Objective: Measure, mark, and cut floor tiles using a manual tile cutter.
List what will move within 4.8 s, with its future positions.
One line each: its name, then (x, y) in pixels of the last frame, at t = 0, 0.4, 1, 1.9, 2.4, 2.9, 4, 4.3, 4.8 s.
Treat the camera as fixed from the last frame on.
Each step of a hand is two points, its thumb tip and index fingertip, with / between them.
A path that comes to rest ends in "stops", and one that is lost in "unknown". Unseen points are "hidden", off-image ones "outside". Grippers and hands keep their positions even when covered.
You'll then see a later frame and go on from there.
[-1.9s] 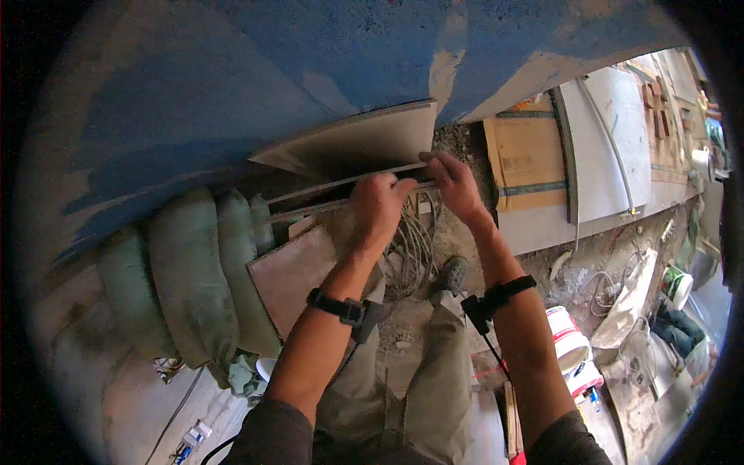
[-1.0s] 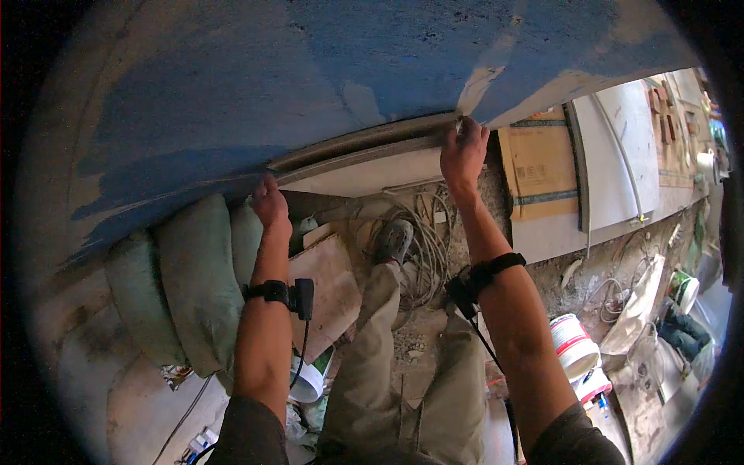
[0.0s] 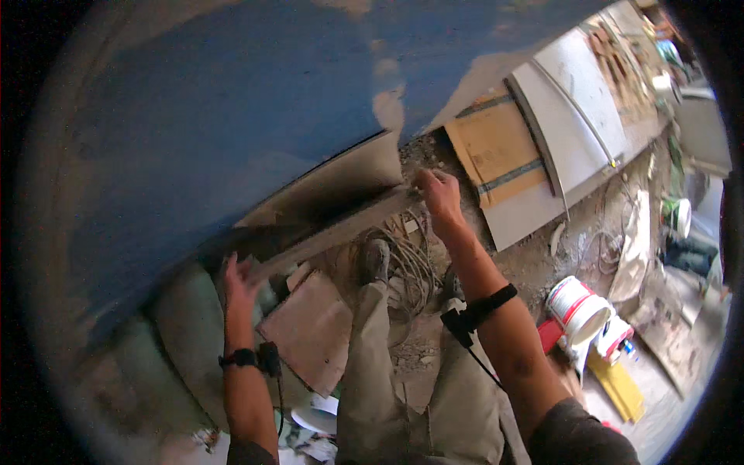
stack of grey floor tiles: (335, 232) (342, 242) (404, 312) (611, 317) (698, 257) (662, 156) hidden hidden hidden
left hand: (242, 255)/(247, 253) (274, 273)/(276, 278) (305, 349)/(297, 346) (635, 276)/(609, 266) (701, 206)/(679, 192) (688, 89)/(667, 76) unknown
right hand: (419, 173)/(422, 177) (398, 215)/(401, 217) (477, 308)/(469, 309) (596, 395)/(583, 391) unknown

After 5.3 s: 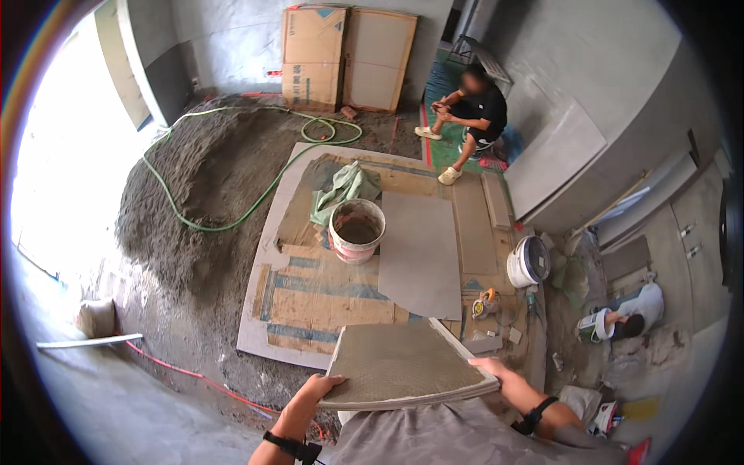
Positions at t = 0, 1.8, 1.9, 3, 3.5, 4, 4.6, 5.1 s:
stack of grey floor tiles: (401, 363) (337, 331) (339, 333) (479, 390) (530, 402) (561, 401) (575, 395) (561, 401)
left hand: (342, 378)/(341, 384) (320, 271)/(313, 270) (325, 272)/(317, 271) (507, 367)/(499, 360) (557, 382)/(552, 372) (581, 385)/(576, 378) (590, 399)/(588, 393) (582, 408)/(579, 403)
right hand: (469, 361)/(467, 367) (340, 382)/(332, 385) (341, 383)/(333, 386) (430, 422)/(426, 414) (490, 433)/(485, 426) (537, 422)/(535, 417) (567, 379)/(566, 374) (551, 383)/(551, 377)

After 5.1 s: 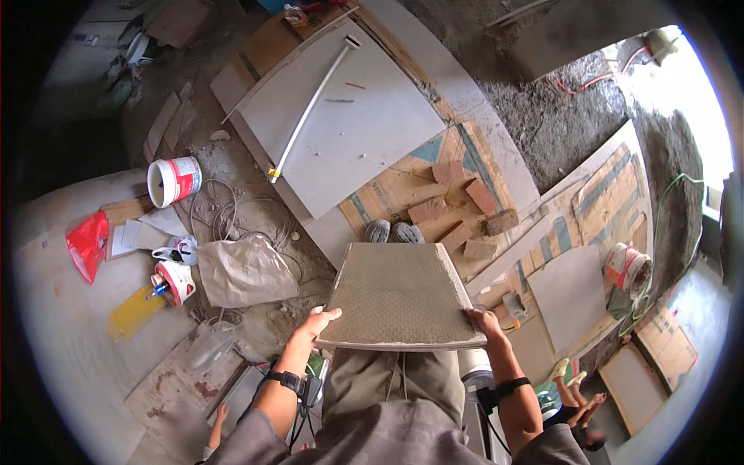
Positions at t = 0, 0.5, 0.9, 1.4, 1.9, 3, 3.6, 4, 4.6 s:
stack of grey floor tiles: (399, 293) (389, 269) (399, 264) (403, 245) (412, 196) (362, 189) (362, 184) (427, 183) (449, 218)
left hand: (342, 310)/(332, 308) (339, 281)/(323, 280) (381, 312)/(383, 286) (380, 257)/(387, 251) (392, 187)/(397, 173) (327, 182)/(329, 175) (323, 185)/(317, 155) (395, 159)/(389, 141) (426, 177)/(417, 180)
right hand: (467, 308)/(464, 314) (445, 302)/(444, 307) (452, 286)/(447, 291) (445, 285)/(438, 285) (401, 248)/(393, 242) (397, 244)/(391, 235) (403, 236)/(399, 227) (459, 246)/(449, 237) (485, 280)/(477, 281)

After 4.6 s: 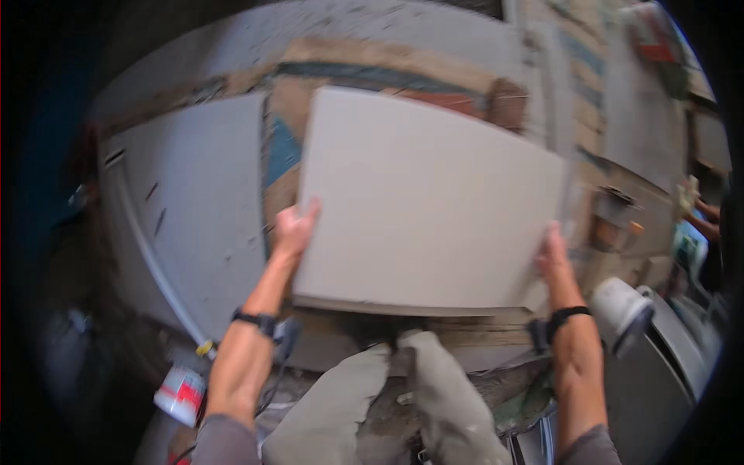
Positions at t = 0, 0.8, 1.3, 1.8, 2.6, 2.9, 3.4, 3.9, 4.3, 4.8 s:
T-shaped aluminium tile cutter with yellow slider: (149, 258) (149, 258) (149, 258) (149, 258) (196, 248) (217, 233) (201, 243) (211, 276) (211, 287) (211, 276)
left hand: (317, 197)/(317, 212) (283, 322)/(272, 317) outside (189, 428)/(191, 427) (159, 281)/(158, 276) (171, 281)/(173, 281) (154, 320)/(149, 322) (160, 335)/(156, 336) (161, 337)/(158, 337) (166, 338)/(163, 335)
right hand: (556, 219)/(545, 229) (526, 272)/(529, 282) (543, 322)/(542, 329) outside (221, 351)/(225, 340) (222, 358)/(225, 352) (251, 381)/(250, 368) (234, 375)/(234, 367) (242, 366)/(248, 369) (257, 371)/(262, 363)

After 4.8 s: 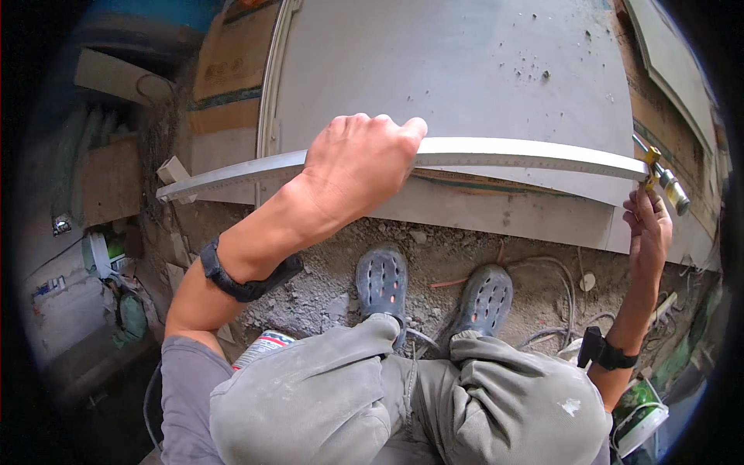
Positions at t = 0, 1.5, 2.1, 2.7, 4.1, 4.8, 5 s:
T-shaped aluminium tile cutter with yellow slider: (413, 152) (473, 192) (420, 168) (431, 187) (448, 185) stops
left hand: (392, 157)/(397, 136) (436, 210)/(435, 184) (379, 176)/(380, 163) (474, 199)/(475, 175) (493, 197)/(495, 173) stops
right hand: (646, 194)/(638, 190) (612, 184)/(590, 172) (571, 185)/(551, 179) (537, 192)/(522, 182) (557, 189)/(539, 182) (524, 185)/(509, 178) (524, 187)/(509, 179)

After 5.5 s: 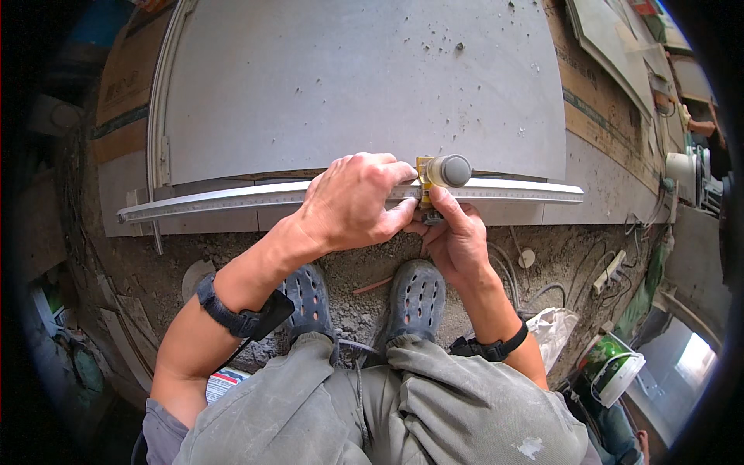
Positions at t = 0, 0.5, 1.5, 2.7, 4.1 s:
T-shaped aluminium tile cutter with yellow slider: (352, 191) (352, 189) (342, 182) (319, 201) (260, 189)
left hand: (408, 202)/(403, 176) (408, 198)/(404, 174) (407, 188)/(404, 164) (392, 217)/(409, 190) (249, 189)/(249, 196)
right hand: (442, 186)/(424, 178) (444, 185)/(424, 178) (435, 197)/(418, 220) (405, 224)/(412, 230) (448, 180)/(460, 214)

